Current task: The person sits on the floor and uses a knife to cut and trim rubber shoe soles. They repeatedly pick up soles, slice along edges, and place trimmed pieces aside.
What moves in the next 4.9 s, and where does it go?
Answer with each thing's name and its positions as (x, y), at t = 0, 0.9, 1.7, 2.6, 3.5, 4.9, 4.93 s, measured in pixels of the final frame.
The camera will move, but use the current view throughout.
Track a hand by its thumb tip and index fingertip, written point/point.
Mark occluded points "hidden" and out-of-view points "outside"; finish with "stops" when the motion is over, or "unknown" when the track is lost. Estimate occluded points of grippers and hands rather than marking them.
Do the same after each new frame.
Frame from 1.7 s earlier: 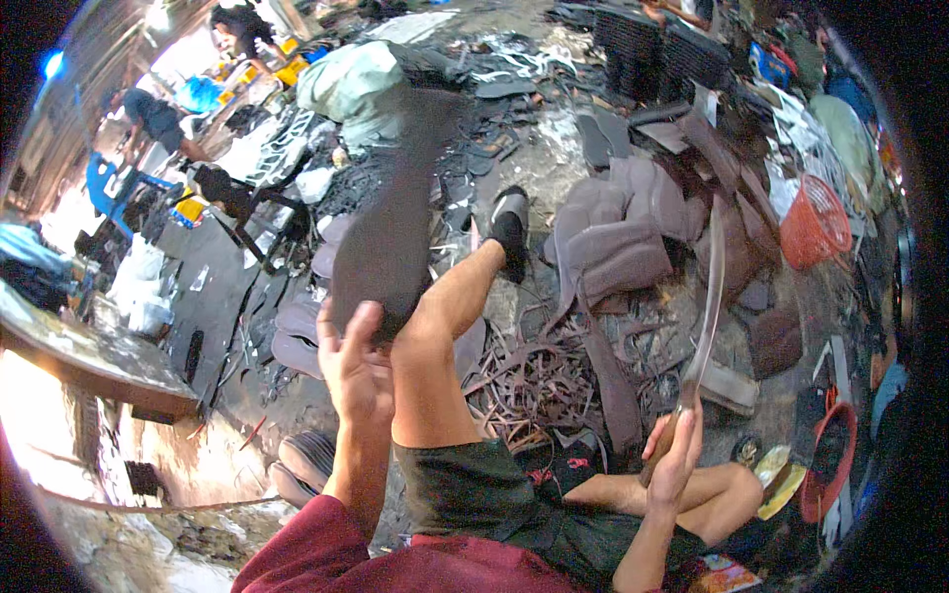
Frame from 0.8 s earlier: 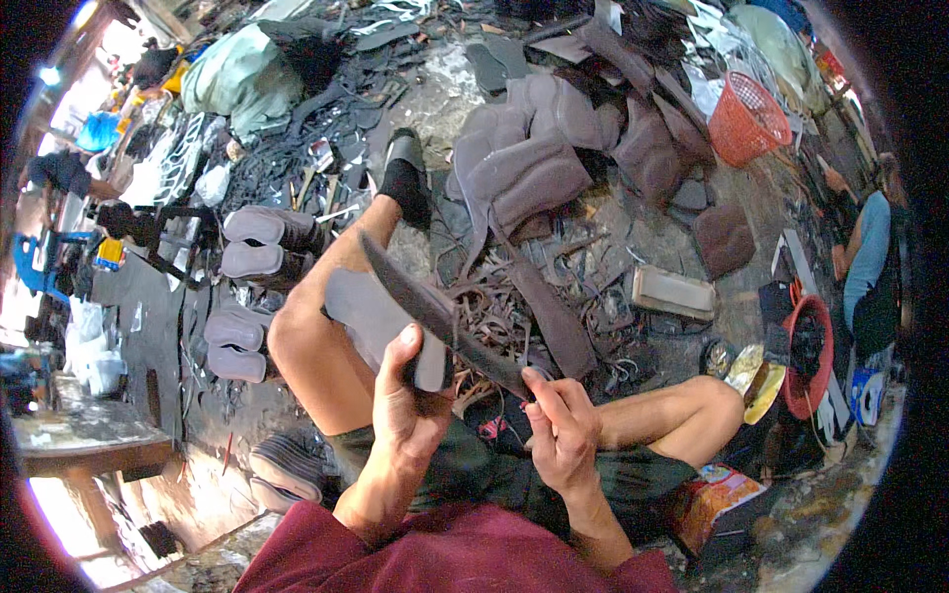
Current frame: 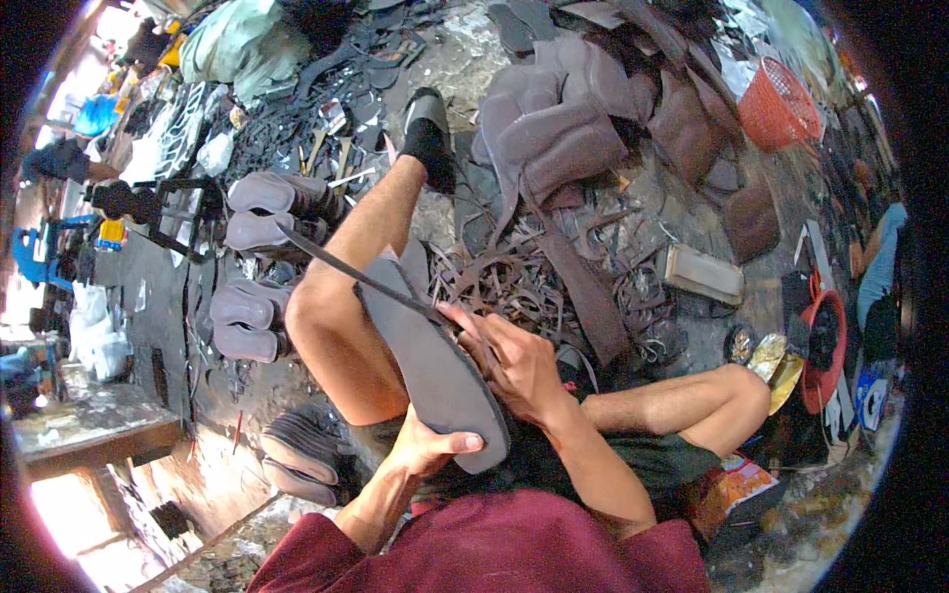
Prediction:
long curved knife: (383, 289) (475, 386) (489, 294) (569, 266) (680, 168) (561, 401) (556, 400)
gray-brown rubber sole: (434, 371) (403, 451) (392, 424) (430, 307) (243, 272) hidden hidden
gray-brown rubber sole: (586, 296) (586, 296) (586, 296) (586, 296) (586, 296) (460, 341) (459, 340)
left hand: (481, 442)/(470, 378) (387, 368)/(409, 354) (357, 409)/(408, 353) (483, 388)/(466, 346) (285, 304)/(283, 296) (427, 345)/(431, 327) (428, 347)/(431, 328)
right hand: (466, 339)/(450, 302) (547, 420)/(533, 393) (571, 359)/(541, 317) (589, 348)/(581, 323) (635, 226)/(639, 216) (640, 459)/(630, 442) (632, 454)/(622, 435)

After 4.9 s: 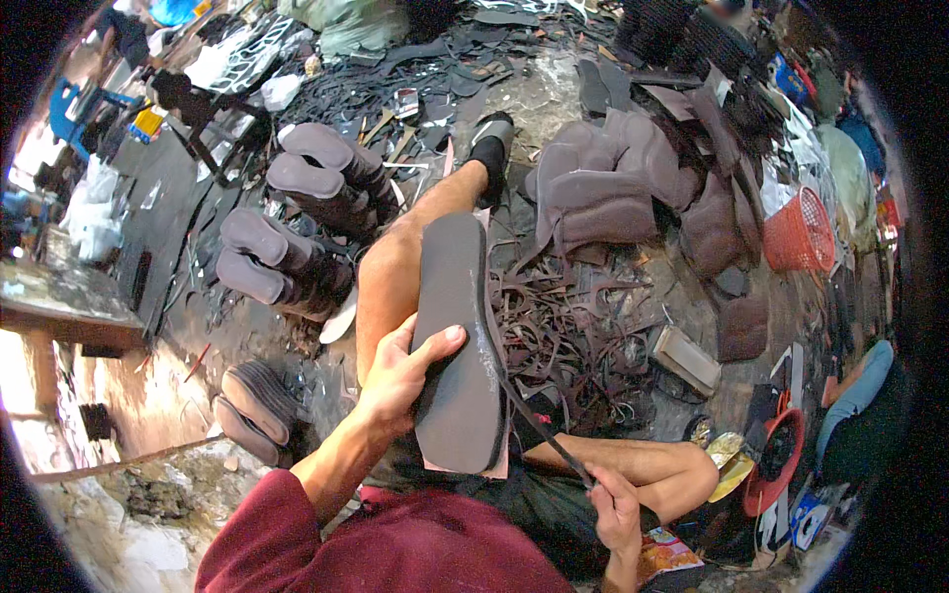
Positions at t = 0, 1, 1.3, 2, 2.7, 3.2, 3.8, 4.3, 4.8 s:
long curved knife: (535, 420) (472, 403) (448, 355) (560, 385) (513, 363) (486, 347) (399, 287) (462, 417) (595, 365)
gray-brown rubber sole: (460, 341) (416, 446) (426, 454) (480, 263) (429, 306) (438, 313) (444, 409) (471, 469) (499, 408)
left hand: (460, 328)/(459, 316) (423, 349)/(436, 350) (476, 388)/(480, 385) (549, 285)/(545, 274) (470, 363)/(476, 357) (483, 373)/(477, 347) (408, 335)/(422, 322) (502, 440)/(506, 420) (492, 393)/(521, 348)
right hand: (590, 487)/(586, 468) (521, 455)/(521, 429) (554, 406)/(541, 381) (584, 461)/(588, 436) (552, 431)/(557, 403) (528, 419)/(531, 392) (497, 383)/(489, 346) (591, 464)/(578, 433) (626, 429)/(632, 389)

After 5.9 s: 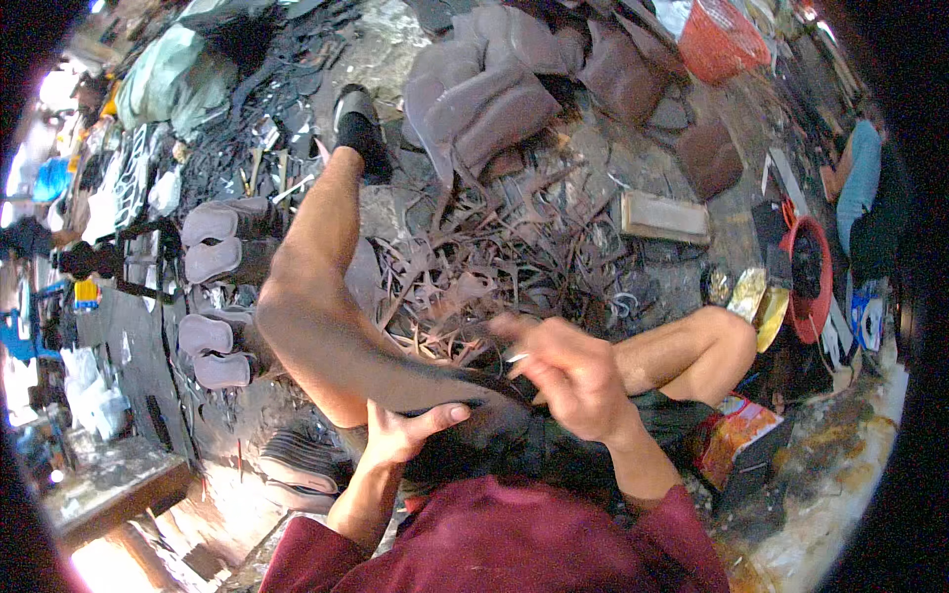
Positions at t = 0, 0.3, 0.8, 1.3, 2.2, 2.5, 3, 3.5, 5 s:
long curved knife: (482, 329) (562, 216) (628, 239) (685, 209) (713, 85) (617, 222) (519, 366) (407, 292) (379, 154)
gray-brown rubber sole: (400, 378) (477, 372) (228, 351) (231, 359) (213, 372) stops
gray-brown rubber sole with white marks: (504, 126) (504, 126) (504, 126) (504, 126) (459, 170) (428, 228) (386, 273) (377, 279) (431, 338)
gray-brown rubber sole with white specks: (482, 98) (482, 98) (482, 98) (482, 98) (539, 152) (491, 187) (452, 219) (441, 222) (468, 190)
left hand: (458, 410)/(443, 374) (452, 347)/(428, 315) (228, 388)/(212, 368) (226, 376)/(225, 391) (354, 276)/(407, 233) (454, 282)/(440, 257) (381, 307)/(382, 296) (373, 308)/(378, 300) (426, 404)/(329, 310)
right hand: (539, 350)/(525, 328) (518, 342)/(520, 301) (616, 264)/(601, 268) (644, 268)/(641, 277) (585, 175)/(614, 155) (623, 332)/(627, 302) (585, 421)/(574, 399) (490, 348)/(478, 330) (392, 347)/(405, 292)

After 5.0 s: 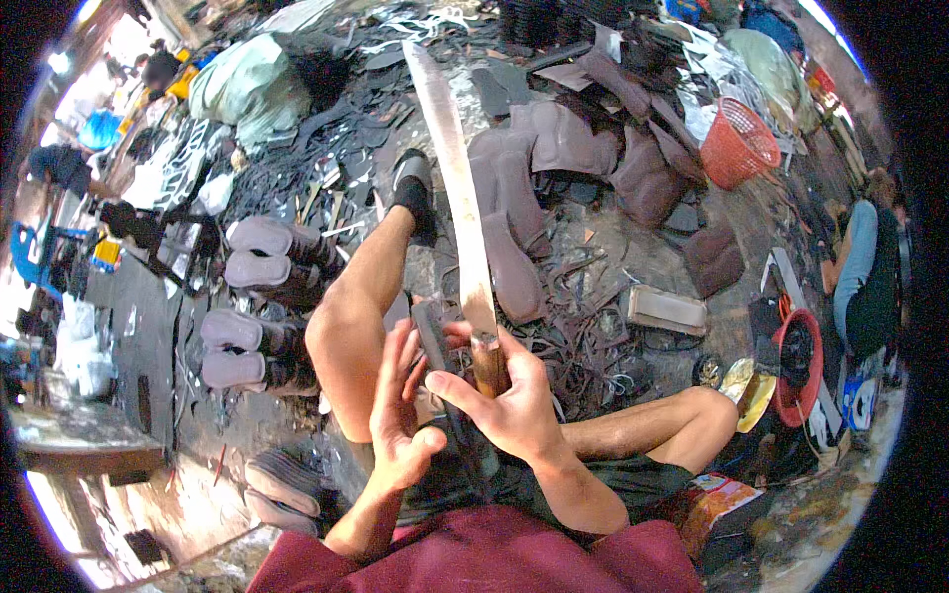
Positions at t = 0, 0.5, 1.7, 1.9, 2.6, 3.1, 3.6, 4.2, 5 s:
long curved knife: (464, 222) (603, 251) (562, 248) (558, 250) (460, 418) (372, 406) (643, 290) (517, 416) (384, 314)
gray-brown rubber sole with white marks: (449, 388) (489, 422) (514, 401) (469, 392) (410, 457) (430, 467) (239, 241) (413, 351) (415, 380)
left hand: (460, 419)/(387, 334) (458, 376)/(471, 377) (500, 382)/(493, 342) (435, 367)/(444, 351) (397, 412)/(409, 402) (440, 436)/(446, 424) (270, 298)/(276, 258) (447, 375)/(445, 361) (459, 435)/(450, 394)
right hand: (443, 369)/(458, 331) (510, 378)/(519, 357) (533, 332)/(549, 311) (536, 363)/(551, 327) (557, 433)/(537, 406) (462, 392)/(438, 374) (640, 381)/(628, 353) (590, 469)/(583, 446) (457, 362)/(444, 325)

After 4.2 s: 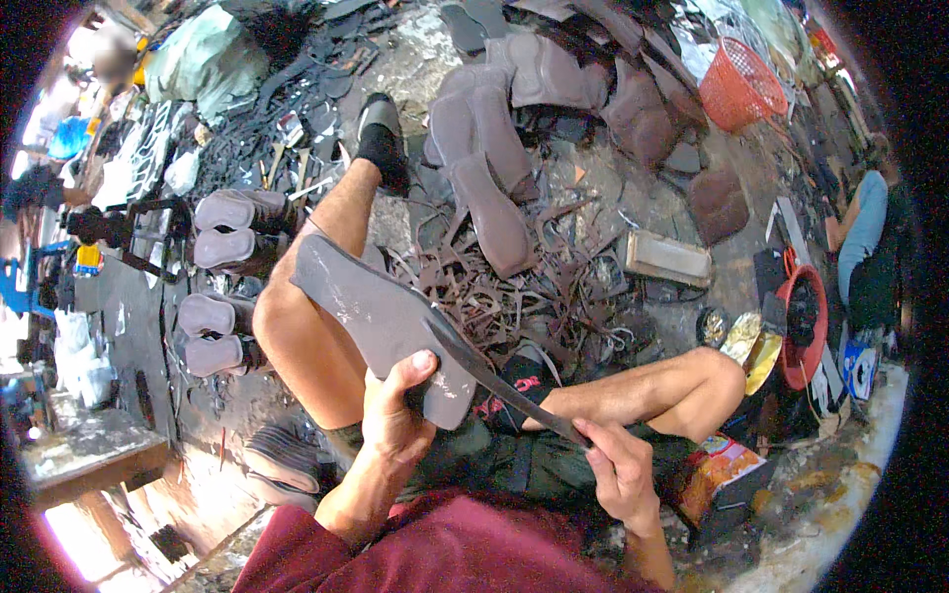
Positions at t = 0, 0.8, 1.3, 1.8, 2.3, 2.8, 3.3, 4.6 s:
long curved knife: (504, 388) (343, 287) (336, 342) (403, 396) (399, 381) (509, 325) (425, 319) (556, 222)
gray-brown rubber sole with white marks: (383, 323) (396, 364) (400, 447) (413, 471) (440, 471) (399, 274) (411, 308) (205, 317)
left hand: (417, 355)/(416, 334) (437, 420)/(427, 369) (341, 377)/(372, 357) (377, 400)/(386, 383) (418, 421)/(437, 400) (434, 324)/(412, 285) (444, 386)/(424, 335) (298, 283)/(275, 272)
right hand: (587, 446)/(580, 422) (431, 334)/(412, 293) (454, 415)/(434, 381) (511, 413)/(487, 380) (453, 375)/(429, 358) (558, 408)/(571, 353) (532, 391)/(548, 331) (525, 242)/(550, 223)

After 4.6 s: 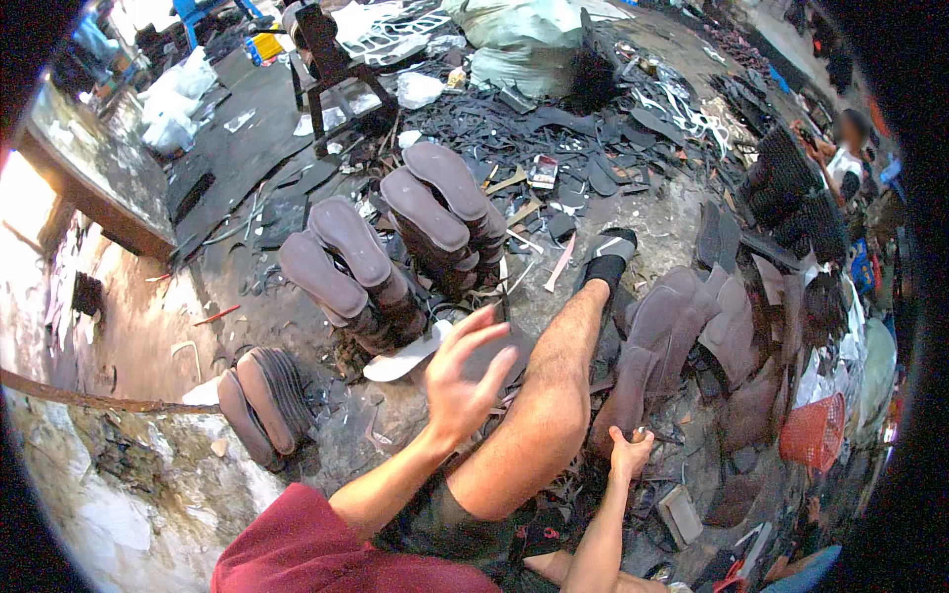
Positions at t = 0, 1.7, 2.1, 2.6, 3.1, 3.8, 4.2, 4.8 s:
long curved knife: (647, 436) (505, 520) (500, 496) (492, 498) (581, 481) (580, 525) (541, 495) outside
gray-brown rubber sole with white specks: (623, 400) (483, 546) (503, 540) (499, 529) (525, 541) (607, 457) (556, 470) (546, 475)
left hand: (515, 354)/(505, 325) (519, 474)/(527, 471) (516, 493)/(527, 475) (502, 480)/(504, 461) (540, 522)/(540, 501) (629, 489)/(622, 470) (554, 541)/(549, 505) (538, 519)/(537, 502)
right hand: (616, 430)/(641, 432) (520, 564)/(538, 544) (542, 556)/(559, 531) (539, 552)/(554, 528) (598, 506)/(601, 481) outside/(590, 580) (557, 569)/(573, 548) outside/(572, 580)

